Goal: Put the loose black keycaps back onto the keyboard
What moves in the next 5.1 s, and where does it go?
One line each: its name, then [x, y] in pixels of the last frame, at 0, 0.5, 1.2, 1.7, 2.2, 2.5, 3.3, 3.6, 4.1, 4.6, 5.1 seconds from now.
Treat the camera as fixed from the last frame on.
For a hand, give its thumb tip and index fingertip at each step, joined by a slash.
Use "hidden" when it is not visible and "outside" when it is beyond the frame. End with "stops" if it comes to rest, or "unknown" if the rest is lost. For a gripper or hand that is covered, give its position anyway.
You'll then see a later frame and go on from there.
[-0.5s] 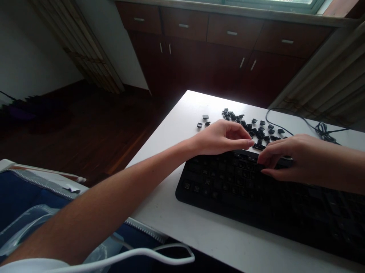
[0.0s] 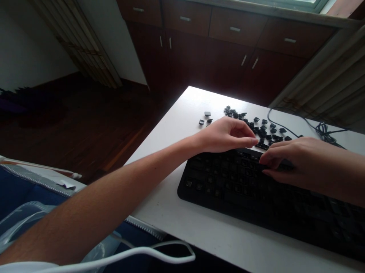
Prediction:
black keycap: hidden hidden hidden hidden hidden hidden [241, 125] [244, 122] [277, 140] [304, 161] [294, 169]
black keycap: hidden hidden hidden hidden hidden hidden hidden hidden [225, 115] [272, 128] [275, 160]
left hand: [261, 143]/[258, 143] [262, 138]/[258, 138] [231, 99]/[226, 102] [223, 118]/[220, 119] [228, 127]/[225, 125] [229, 127]/[224, 126] [227, 121]/[225, 116] [229, 122]/[224, 117] [225, 122]/[223, 119] [278, 135]/[276, 124] [282, 171]/[280, 159]

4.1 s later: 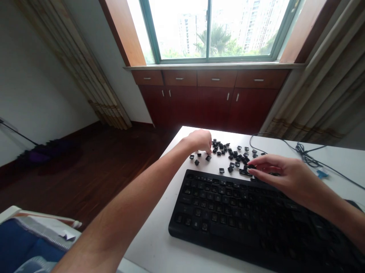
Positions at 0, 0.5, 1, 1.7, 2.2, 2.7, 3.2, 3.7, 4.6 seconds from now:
black keycap: [251, 167] [271, 185] [266, 194] [261, 188] [258, 193] [252, 207] [247, 221] [244, 224] hidden
black keycap: [210, 148] [239, 159] [248, 186] [241, 167] [227, 159] [221, 161] hidden hidden hidden
left hand: [211, 154]/[210, 151] [243, 165]/[242, 155] [255, 197]/[253, 185] [246, 174]/[248, 167] [234, 163]/[230, 158] [224, 163]/[226, 161] [222, 167]/[224, 166] [223, 168]/[224, 168] [221, 152]/[220, 151]
right hand: [251, 172]/[250, 165] [270, 192]/[266, 176] [264, 198]/[266, 192] [266, 196]/[255, 181] [262, 201]/[259, 192] [259, 214]/[256, 210] [254, 232]/[247, 214] [256, 235]/[246, 232] [215, 185]/[217, 190]

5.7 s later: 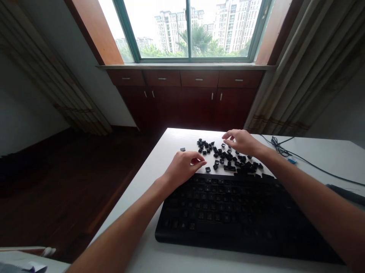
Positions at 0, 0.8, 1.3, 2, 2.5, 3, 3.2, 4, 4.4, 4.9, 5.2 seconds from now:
black keycap: hidden [214, 146] [213, 145] [213, 155] [212, 157] [210, 160] [212, 159] [179, 197] [181, 196] hidden hidden
left hand: [207, 163]/[206, 163] [204, 166]/[206, 167] [211, 159]/[208, 156] [216, 161]/[218, 151] [216, 162]/[218, 152] [217, 166]/[213, 159] [210, 169]/[208, 156] [193, 153]/[193, 153] [194, 154]/[194, 155] [177, 137]/[178, 136] [159, 126]/[162, 126]
right hand: [225, 141]/[224, 140] [212, 149]/[215, 146] [211, 147]/[213, 144] [219, 153]/[213, 147] [226, 150]/[219, 146] [212, 165]/[211, 159] [211, 165]/[211, 160] [183, 200]/[178, 195] [186, 203]/[180, 196] [171, 171]/[178, 174] [165, 172]/[173, 170]

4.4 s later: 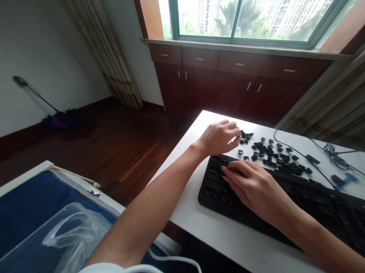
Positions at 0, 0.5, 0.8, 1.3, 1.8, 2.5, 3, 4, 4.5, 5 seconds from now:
black keycap: hidden hidden hidden hidden hidden hidden [241, 140] [253, 135] [268, 150] [268, 152]
left hand: [239, 137]/[236, 139] [228, 116]/[227, 116] [212, 102]/[212, 103] [216, 104]/[215, 105] [224, 128]/[222, 128] [220, 129]/[222, 127] [221, 127]/[221, 126] [221, 129]/[222, 129] [249, 140]/[254, 133] [267, 156]/[273, 148]
right hand: [229, 179]/[222, 172] [218, 147]/[219, 153] [209, 147]/[212, 148] [208, 148]/[211, 149] [254, 137]/[256, 140] [239, 141]/[236, 135] [241, 142]/[239, 138] [254, 140]/[254, 137] [273, 154]/[263, 147] [275, 154]/[265, 150]

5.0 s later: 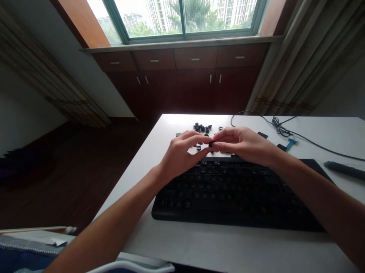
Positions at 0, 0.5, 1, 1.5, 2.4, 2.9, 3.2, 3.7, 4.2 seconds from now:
black keycap: [210, 145] [212, 146] [199, 139] [186, 146] hidden hidden hidden hidden hidden
black keycap: hidden hidden hidden hidden [205, 137] [222, 119] [223, 120] [215, 127] [214, 135]
left hand: [210, 149]/[214, 141] [213, 151]/[215, 144] [203, 144]/[200, 138] [190, 150]/[188, 146] [197, 138]/[195, 137] [201, 139]/[205, 137] [198, 138]/[204, 136] [198, 138]/[204, 134] [204, 138]/[205, 132]
right hand: [213, 147]/[210, 144] [213, 147]/[211, 145] [226, 138]/[227, 138] [231, 136]/[231, 136] [203, 140]/[205, 139] [225, 117]/[218, 117] [226, 120]/[219, 117] [216, 131]/[213, 125] [211, 140]/[212, 137]

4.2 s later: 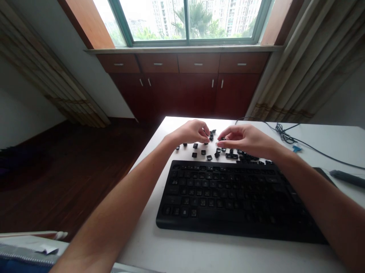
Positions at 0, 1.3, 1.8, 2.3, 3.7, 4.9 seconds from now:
black keycap: [221, 140] [224, 137] [214, 147] [212, 147] [199, 175] [198, 177]
left hand: [209, 143]/[210, 136] [223, 139]/[225, 133] [215, 146]/[222, 137] [209, 146]/[216, 139] [203, 149]/[198, 141] [202, 153]/[200, 142]
right hand: [219, 145]/[219, 142] [216, 144]/[222, 138] [216, 153]/[215, 147] [214, 152]/[212, 147] [207, 188]/[197, 183] [205, 182]/[200, 184]

